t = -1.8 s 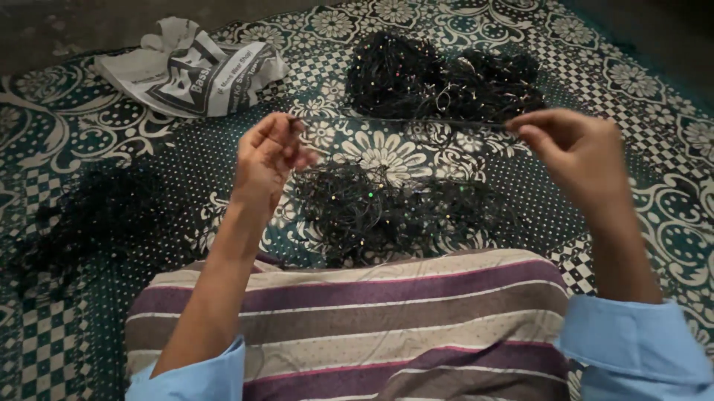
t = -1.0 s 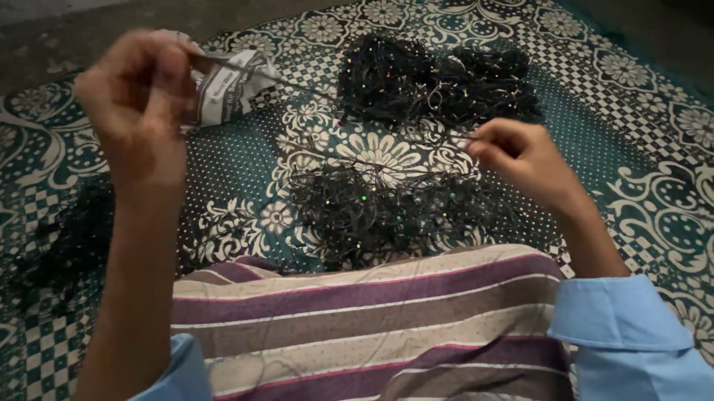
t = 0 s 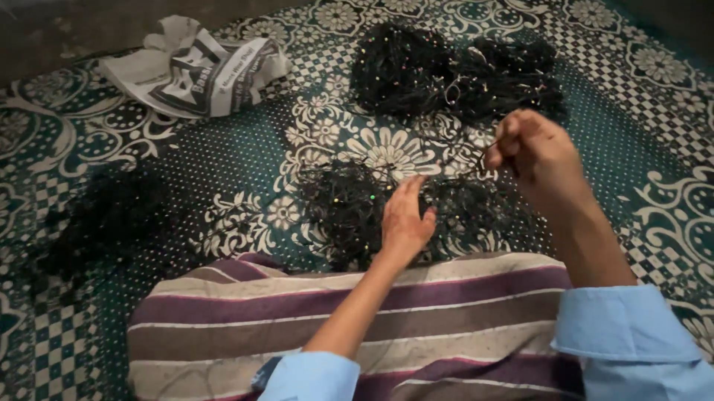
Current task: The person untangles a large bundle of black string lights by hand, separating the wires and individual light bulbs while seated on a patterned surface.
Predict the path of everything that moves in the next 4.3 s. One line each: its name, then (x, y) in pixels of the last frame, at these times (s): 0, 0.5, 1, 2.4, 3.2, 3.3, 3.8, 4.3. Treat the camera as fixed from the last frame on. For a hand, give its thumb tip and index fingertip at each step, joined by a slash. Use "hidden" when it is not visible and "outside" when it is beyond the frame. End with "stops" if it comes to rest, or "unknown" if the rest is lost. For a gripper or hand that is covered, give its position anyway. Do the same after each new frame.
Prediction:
loose tangled black string lights: (396, 212) (402, 213) (404, 217) (410, 223) (411, 224) (409, 225) (400, 224) (402, 222)
left hand: (430, 207)/(421, 175) (410, 166)/(407, 162) (399, 165)/(399, 158) (406, 168)/(398, 179) (402, 177)/(413, 166) (392, 172)/(405, 163) (406, 169)/(407, 164) (411, 177)/(419, 190)
right hand: (527, 112)/(514, 133) (627, 140)/(606, 145) (482, 182)/(480, 178) (426, 199)/(438, 182) (420, 201)/(428, 197) (415, 205)/(416, 193) (410, 202)/(429, 178) (452, 183)/(431, 170)

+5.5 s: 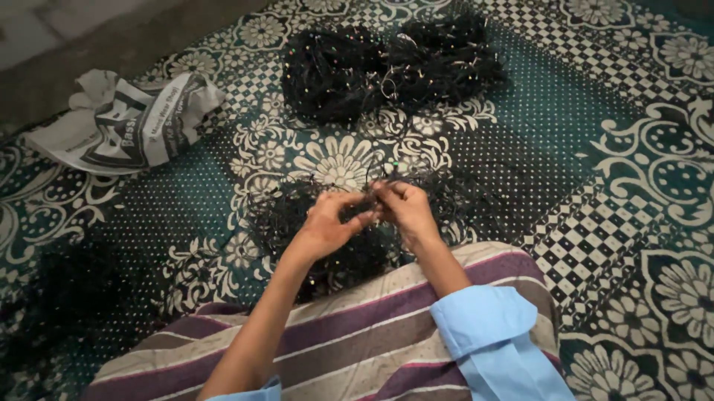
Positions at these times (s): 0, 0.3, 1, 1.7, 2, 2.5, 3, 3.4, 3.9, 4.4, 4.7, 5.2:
left hand: (367, 217)/(362, 198) (337, 196)/(357, 198) (343, 187)/(342, 173) (299, 167)/(302, 155) (271, 167)/(276, 153) (339, 181)/(320, 165) (370, 170)/(367, 169) (382, 198)/(383, 171) (350, 184)/(357, 170) (384, 200)/(364, 178) (313, 193)/(313, 175) (229, 200)/(221, 181)
right hand: (380, 186)/(376, 189) (374, 189)/(374, 202) (379, 189)/(376, 199) (416, 172)/(404, 177) (440, 164)/(426, 175) (432, 163)/(418, 163) (378, 193)/(377, 188) (396, 175)/(387, 171) (408, 176)/(405, 154) (399, 178)/(397, 155) (458, 156)/(463, 145) (443, 171)/(450, 158)

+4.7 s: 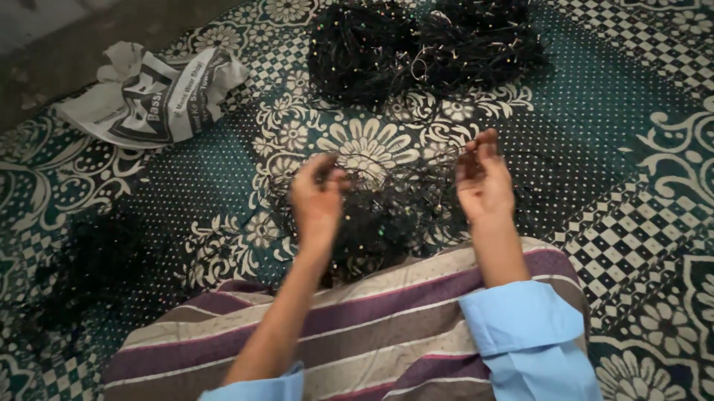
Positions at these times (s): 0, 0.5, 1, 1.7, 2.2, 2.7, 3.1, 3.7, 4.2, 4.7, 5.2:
loose tangled black string lights: (379, 216) (359, 214) (346, 234) (360, 216) (349, 212) (364, 216) stops
left hand: (334, 174)/(335, 155) (248, 176)/(241, 156) (275, 208)/(265, 189) (329, 193)/(325, 172) (364, 216)/(358, 202) (370, 229)/(365, 222) stops
right hand: (487, 144)/(493, 131) (469, 158)/(476, 145) (402, 199)/(380, 179) (381, 199)/(379, 191) (387, 206)/(386, 203) (398, 202)/(397, 200) (392, 217)/(390, 212) (393, 220)/(390, 216) (388, 224)/(383, 216) (392, 214)/(391, 209) (411, 187)/(412, 190)

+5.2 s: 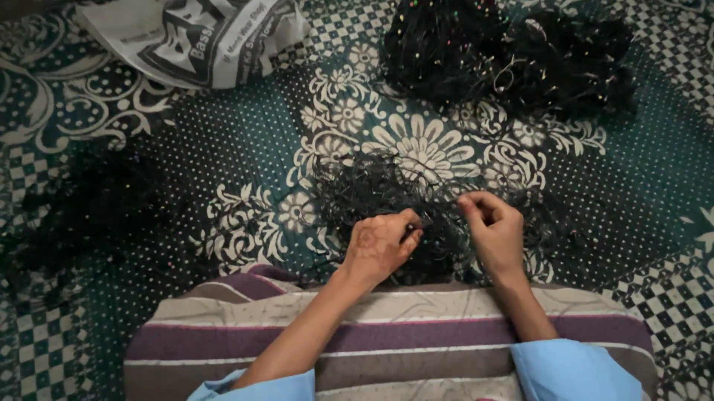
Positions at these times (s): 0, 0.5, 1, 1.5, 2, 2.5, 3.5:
left hand: (419, 233)/(414, 225) (419, 236)/(415, 226) (423, 234)/(423, 208) (420, 234)/(422, 212) stops
right hand: (464, 201)/(462, 204) (438, 214)/(440, 207) (443, 208)/(445, 203) (439, 212)/(442, 203) stops

